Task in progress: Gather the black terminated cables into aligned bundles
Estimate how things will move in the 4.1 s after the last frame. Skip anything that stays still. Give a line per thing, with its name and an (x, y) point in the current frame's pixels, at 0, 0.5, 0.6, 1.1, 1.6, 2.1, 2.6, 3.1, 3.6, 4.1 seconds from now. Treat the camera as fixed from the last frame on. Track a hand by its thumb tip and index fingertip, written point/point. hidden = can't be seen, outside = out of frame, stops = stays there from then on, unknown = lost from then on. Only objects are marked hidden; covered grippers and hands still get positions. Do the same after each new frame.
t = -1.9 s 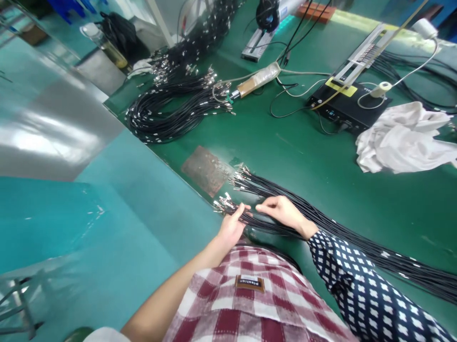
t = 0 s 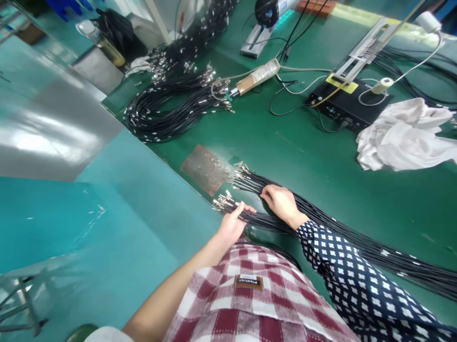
right hand: (263, 195)/(264, 196) (266, 196)/(266, 195) (267, 196)/(266, 195) (263, 213)/(260, 212) (264, 196)/(265, 196) (267, 198)/(269, 198) (266, 195)/(267, 194) (263, 205)/(267, 204) (263, 212)/(265, 212) (279, 184)/(277, 183)

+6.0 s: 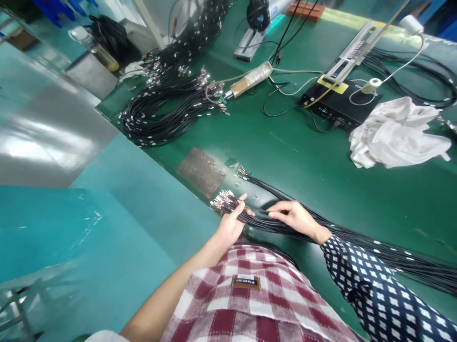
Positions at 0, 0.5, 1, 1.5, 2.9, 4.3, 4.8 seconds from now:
black terminated cable bundle: (264, 223) (264, 223) (264, 224) (266, 222) (349, 262) outside hidden
left hand: (244, 203)/(248, 200) (243, 204)/(248, 208) (244, 204)/(249, 202) (243, 204)/(247, 207) (280, 227)/(289, 219) unknown
right hand: (272, 213)/(268, 213) (272, 192)/(274, 192) (274, 205)/(269, 203) (271, 193)/(271, 192) (380, 296)/(392, 278) outside outside

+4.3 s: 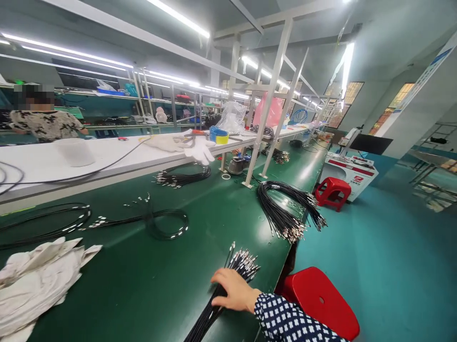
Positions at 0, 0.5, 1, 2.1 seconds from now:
right hand: (213, 306)/(211, 282) (269, 211)/(276, 199) (270, 205)/(276, 197) (265, 206)/(264, 206)

